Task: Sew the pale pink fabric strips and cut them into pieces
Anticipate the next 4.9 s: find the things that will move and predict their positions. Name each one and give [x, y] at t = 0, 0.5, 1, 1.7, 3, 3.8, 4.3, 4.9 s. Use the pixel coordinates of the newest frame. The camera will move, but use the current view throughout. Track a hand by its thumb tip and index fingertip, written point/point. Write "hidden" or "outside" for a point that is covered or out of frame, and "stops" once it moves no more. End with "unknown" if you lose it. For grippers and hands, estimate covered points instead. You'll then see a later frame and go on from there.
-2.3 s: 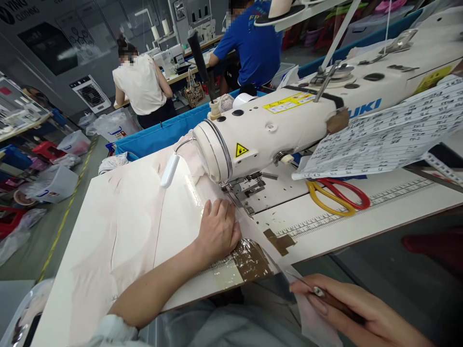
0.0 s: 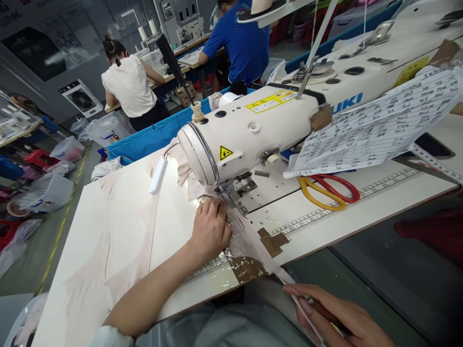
pale pink fabric piece: [250, 243] [254, 244] [226, 249] [226, 215] [225, 212] [262, 254] [266, 256] [257, 274]
wooden-handled awl: hidden hidden hidden [234, 206] [234, 207] hidden hidden [285, 287]
left hand: [225, 220]/[227, 206] [223, 215]/[225, 203] [216, 196]/[217, 199] [216, 196]/[218, 199] [211, 198]/[213, 201] [221, 207]/[226, 202] [218, 212]/[227, 202] [213, 212]/[226, 201]

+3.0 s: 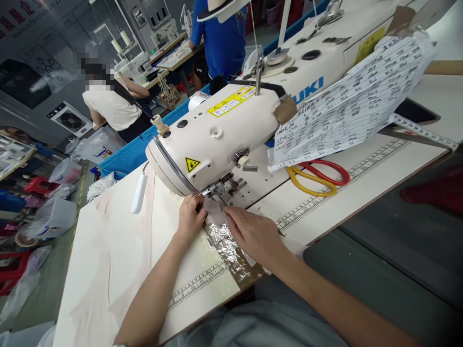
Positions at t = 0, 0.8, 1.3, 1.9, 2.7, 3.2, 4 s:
pale pink fabric piece: [217, 216] [259, 254] [263, 255] [256, 277] [256, 277] [256, 263] [243, 253]
wooden-handled awl: [224, 209] hidden hidden [285, 287] [275, 265] [295, 264] [266, 251]
left hand: [202, 203]/[204, 206] [212, 212]/[217, 205] [210, 217]/[219, 205] [205, 217]/[217, 204] [206, 215]/[215, 205] [210, 220]/[219, 210] [207, 216]/[218, 208]

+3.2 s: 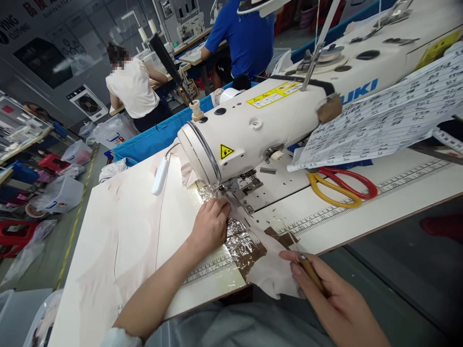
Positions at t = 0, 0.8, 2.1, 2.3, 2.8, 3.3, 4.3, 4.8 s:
pale pink fabric piece: [266, 262] [255, 250] [237, 247] [226, 249] [230, 227] [229, 226] [229, 227] [250, 254]
wooden-handled awl: [308, 269] [280, 252] [252, 246] [244, 261] [243, 214] [242, 213] [239, 210] [283, 272]
left hand: [223, 215]/[233, 207] [220, 210]/[232, 204] [225, 206]/[224, 201] [220, 198]/[223, 199] [217, 194]/[221, 198] [217, 193]/[221, 196] [217, 196]/[219, 198] [223, 210]/[230, 202]
right hand: [291, 266]/[281, 253] [272, 249]/[260, 241] [244, 246]/[232, 237] [242, 260]/[226, 249] [250, 218]/[243, 210] [248, 215]/[240, 208] [246, 213]/[240, 205] [289, 275]/[276, 270]

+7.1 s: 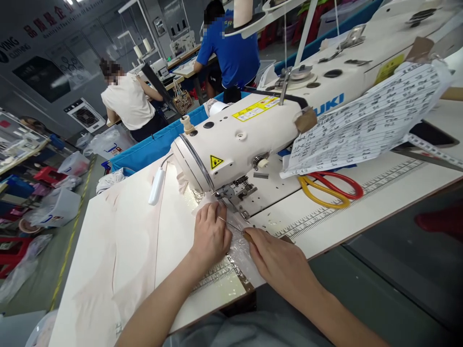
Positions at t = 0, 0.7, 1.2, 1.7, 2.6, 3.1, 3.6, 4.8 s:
pale pink fabric piece: [237, 241] [236, 240] [235, 230] [208, 207] [199, 202] [191, 195] [189, 191] [187, 191]
wooden-handled awl: [246, 235] [259, 251] [282, 248] [284, 249] [273, 240] [235, 233] [230, 228] hidden
left hand: [222, 224]/[226, 206] [228, 228]/[229, 210] [229, 230]/[230, 213] [230, 231]/[230, 212] [232, 229]/[229, 211] [224, 222]/[224, 206] [219, 220]/[222, 205] [144, 267]/[154, 249]
right hand: [256, 238]/[247, 237] [264, 251]/[255, 247] [277, 246]/[271, 242] [278, 248]/[273, 243] [272, 247]/[263, 230] [236, 235]/[231, 231] [234, 230]/[231, 224] [281, 313]/[275, 313]

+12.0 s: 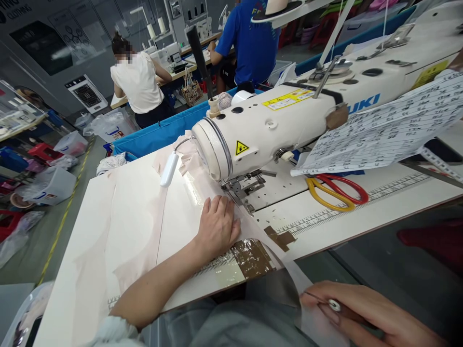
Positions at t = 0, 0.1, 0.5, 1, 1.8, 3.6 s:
wooden-handled awl: hidden [334, 303] [307, 279] [291, 288] [293, 277] [274, 311]
pale pink fabric piece: [266, 243] [266, 243] [262, 243] [255, 252] [255, 245] [238, 245]
left hand: [238, 218]/[233, 202] [239, 218]/[233, 203] [239, 217]/[234, 203] [222, 208]/[227, 202] [222, 207]/[227, 196] [222, 193]/[223, 196]

